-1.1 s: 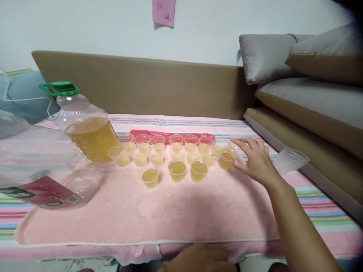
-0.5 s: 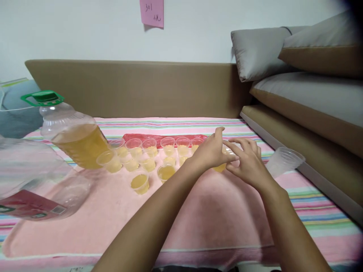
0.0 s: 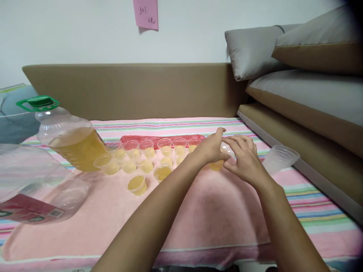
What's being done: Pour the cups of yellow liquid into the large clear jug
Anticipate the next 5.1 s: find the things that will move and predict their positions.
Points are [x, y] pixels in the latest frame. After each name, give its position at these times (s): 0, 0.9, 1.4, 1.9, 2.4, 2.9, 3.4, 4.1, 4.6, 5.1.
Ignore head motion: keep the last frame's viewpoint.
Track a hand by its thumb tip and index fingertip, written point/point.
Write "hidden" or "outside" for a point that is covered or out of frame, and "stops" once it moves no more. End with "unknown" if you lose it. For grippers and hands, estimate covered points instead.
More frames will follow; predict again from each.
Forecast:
clear plastic cup: [227, 153] [228, 147] [228, 146] [230, 144] [231, 144] [231, 145] [231, 145] [234, 141] [255, 132] [261, 136]
left hand: [230, 159]/[226, 132] [224, 160]/[220, 140] [223, 159]/[220, 140] [226, 157]/[223, 135] [225, 157]/[224, 132] [223, 157]/[224, 132] [222, 155]/[226, 132] [227, 148]/[232, 124] [248, 143]/[252, 115] [253, 146]/[266, 131]
right hand: [228, 157]/[218, 140] [229, 148]/[247, 137] [229, 146]/[240, 138] [231, 146]/[250, 132] [232, 145]/[244, 137] [232, 145]/[243, 137] [232, 145]/[242, 137] [248, 140]/[254, 137] [266, 162]/[296, 156] [269, 161]/[297, 152]

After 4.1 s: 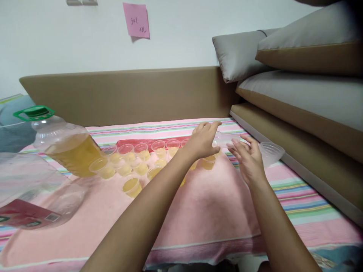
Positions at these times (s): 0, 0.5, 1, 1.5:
clear plastic cup: [222, 141] [242, 131] [249, 135] [255, 138]
stack of empty plastic cups: [271, 154] [268, 156] [267, 156] [277, 163]
left hand: [217, 147]/[220, 124] [236, 141]/[238, 115] [243, 144]/[254, 129] [258, 155]/[265, 136]
right hand: [235, 139]/[241, 136] [255, 160]/[283, 152] [258, 158]/[284, 148] [267, 164]/[293, 155]

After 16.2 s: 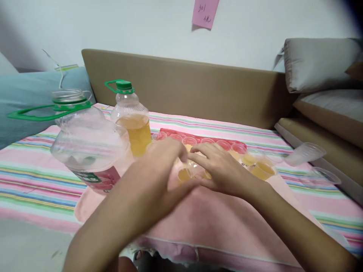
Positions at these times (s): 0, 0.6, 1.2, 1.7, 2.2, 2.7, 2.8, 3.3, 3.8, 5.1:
clear plastic cup: [194, 170] [188, 167] [189, 164] [191, 164] [189, 165] [189, 165] [190, 165] [190, 165] [189, 165] [220, 152]
right hand: [199, 170]/[185, 160] [199, 169]/[182, 163] [203, 168]/[207, 153] [202, 165]/[215, 144] [201, 167]/[203, 157] [200, 168]/[203, 154] [200, 168]/[203, 155] [200, 169]/[202, 157] [200, 170]/[202, 158] [234, 162]/[229, 150]

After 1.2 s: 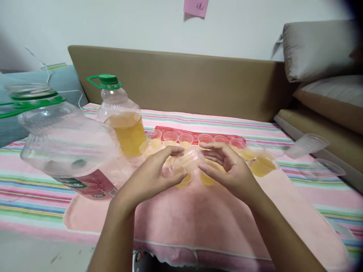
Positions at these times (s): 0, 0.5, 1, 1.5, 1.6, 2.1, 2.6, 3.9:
clear plastic cup: [184, 162] [185, 162] [184, 164] [184, 164] [185, 164] [184, 163] [184, 164] [216, 149]
left hand: [188, 172]/[184, 152] [190, 170]/[185, 153] [192, 171]/[185, 154] [192, 172]/[185, 154] [192, 172]/[185, 153] [190, 171]/[184, 153] [191, 171]/[185, 152] [225, 157]/[212, 149]
right hand: [199, 166]/[203, 150] [197, 163]/[211, 140] [196, 166]/[198, 154] [195, 167]/[198, 152] [195, 167]/[197, 153] [195, 167]/[197, 154] [195, 168]/[196, 156] [231, 159]/[226, 146]

